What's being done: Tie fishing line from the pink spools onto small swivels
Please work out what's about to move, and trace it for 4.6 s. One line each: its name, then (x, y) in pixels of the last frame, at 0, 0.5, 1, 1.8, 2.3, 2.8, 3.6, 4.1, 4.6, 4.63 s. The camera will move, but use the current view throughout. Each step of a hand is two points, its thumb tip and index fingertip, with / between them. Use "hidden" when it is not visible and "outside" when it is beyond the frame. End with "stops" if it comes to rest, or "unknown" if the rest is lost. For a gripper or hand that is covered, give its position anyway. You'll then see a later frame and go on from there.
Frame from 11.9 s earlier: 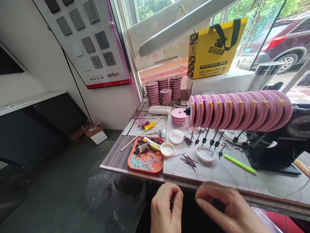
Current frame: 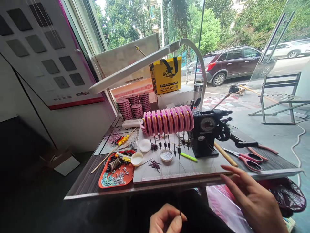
thin fishing line with small dark swivel: hidden hidden (180, 197) (184, 202) (170, 185) (176, 188) (185, 198) (186, 201) (194, 202) (193, 202)

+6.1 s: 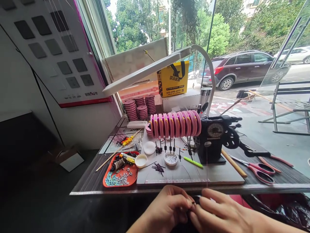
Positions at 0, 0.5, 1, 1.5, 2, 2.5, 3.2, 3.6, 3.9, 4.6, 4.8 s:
thin fishing line with small dark swivel: (193, 203) (181, 190) (191, 200) (183, 191) (188, 200) (183, 197) (188, 202) (175, 188) (186, 202) (176, 189) (178, 193)
left hand: (189, 207)/(189, 205) (181, 197)/(188, 204) (187, 206)/(189, 207) (186, 195)/(187, 205) (188, 204)/(190, 208) (186, 201)/(187, 206) (184, 206)/(185, 205) (177, 196)/(185, 199) (184, 205)/(187, 208) (177, 196)/(184, 198) (181, 204)/(189, 206)
right hand: (203, 219)/(192, 221) (184, 187)/(187, 195) (196, 216)/(193, 226) (184, 191)/(185, 200) (193, 204)/(189, 210) (184, 203)/(187, 215) (195, 220)/(189, 223) (177, 187)/(180, 192) (187, 205)/(187, 215) (176, 185)/(181, 190) (177, 187)/(182, 192)

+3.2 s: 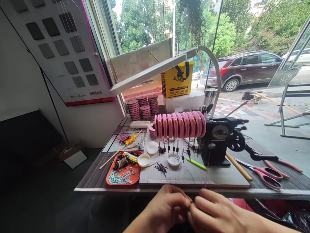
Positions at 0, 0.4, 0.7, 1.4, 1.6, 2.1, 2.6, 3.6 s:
thin fishing line with small dark swivel: (191, 201) (178, 187) (190, 201) (179, 188) (182, 192) (190, 204) (180, 191) (177, 192)
left hand: (187, 205)/(188, 205) (181, 196)/(188, 199) (187, 205)/(190, 208) (180, 196)/(188, 198) (184, 203)/(193, 206) (187, 209)/(188, 209) (182, 204)/(189, 208) (177, 198)/(185, 200)
right hand: (199, 220)/(192, 222) (181, 186)/(183, 192) (190, 205)/(191, 214) (180, 184)/(184, 190) (181, 186)/(186, 192) (197, 230)/(190, 229) (177, 184)/(185, 191) (176, 186)/(181, 194)

